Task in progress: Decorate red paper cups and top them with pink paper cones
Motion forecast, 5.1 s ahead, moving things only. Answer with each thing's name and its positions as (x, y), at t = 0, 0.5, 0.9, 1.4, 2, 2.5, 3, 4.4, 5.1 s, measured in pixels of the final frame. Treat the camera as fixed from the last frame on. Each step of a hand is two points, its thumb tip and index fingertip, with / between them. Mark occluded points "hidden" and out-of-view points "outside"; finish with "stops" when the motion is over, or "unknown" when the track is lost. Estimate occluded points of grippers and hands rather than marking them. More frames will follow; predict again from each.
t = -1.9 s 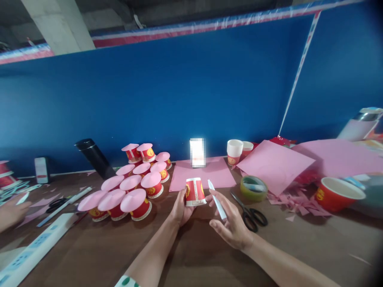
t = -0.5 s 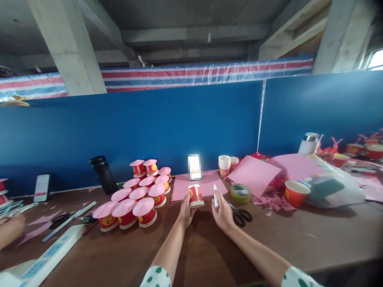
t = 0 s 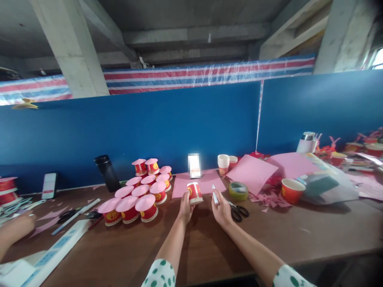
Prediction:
right hand: (214, 198)/(211, 191) (214, 198)/(210, 191) (212, 196)/(210, 188) (212, 197)/(208, 192) (210, 200)/(206, 200) (208, 201)/(205, 204) (209, 199)/(205, 200) stops

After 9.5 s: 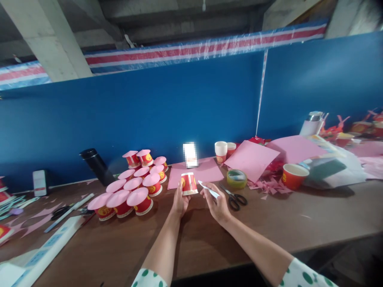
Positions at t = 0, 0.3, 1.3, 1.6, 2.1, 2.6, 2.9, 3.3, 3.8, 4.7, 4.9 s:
right hand: (206, 190)/(203, 186) (206, 190)/(203, 188) (206, 190)/(202, 190) (205, 192)/(201, 190) (203, 193)/(201, 191) (203, 192)/(201, 192) (202, 193)/(200, 193) (202, 193)/(200, 193) (201, 194)/(198, 192) (201, 193)/(199, 194) (201, 193)/(199, 195)

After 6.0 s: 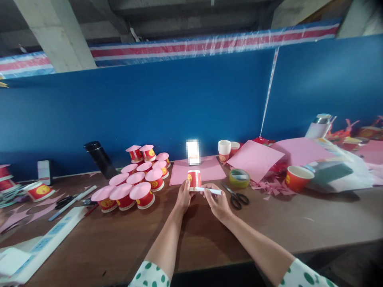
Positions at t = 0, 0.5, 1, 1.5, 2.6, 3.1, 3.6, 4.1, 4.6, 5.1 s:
white glue pen: (209, 191) (209, 190) (209, 190) (209, 190) (209, 190) (209, 190) (208, 190) (210, 190) (211, 190) (215, 187)
right hand: (205, 190)/(202, 191) (206, 189)/(203, 191) (206, 188)/(203, 191) (206, 189)/(203, 191) (205, 189)/(203, 189) (205, 189)/(202, 189) (205, 189)/(202, 191) (206, 189)/(203, 188) (207, 188)/(205, 186) (211, 186)/(210, 179)

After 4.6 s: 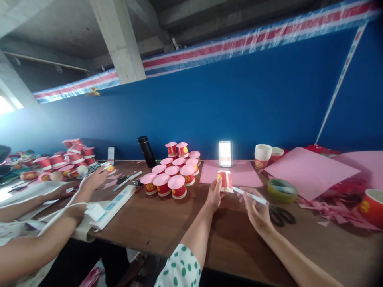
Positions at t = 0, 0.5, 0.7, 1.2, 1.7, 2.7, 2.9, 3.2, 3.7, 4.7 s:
right hand: (245, 192)/(242, 190) (248, 191)/(247, 183) (245, 195)/(244, 183) (243, 200)/(239, 185) (244, 194)/(244, 183) (245, 194)/(241, 193) (243, 194)/(241, 195) (244, 195)/(242, 194) (245, 193)/(243, 195) (241, 192)/(239, 195)

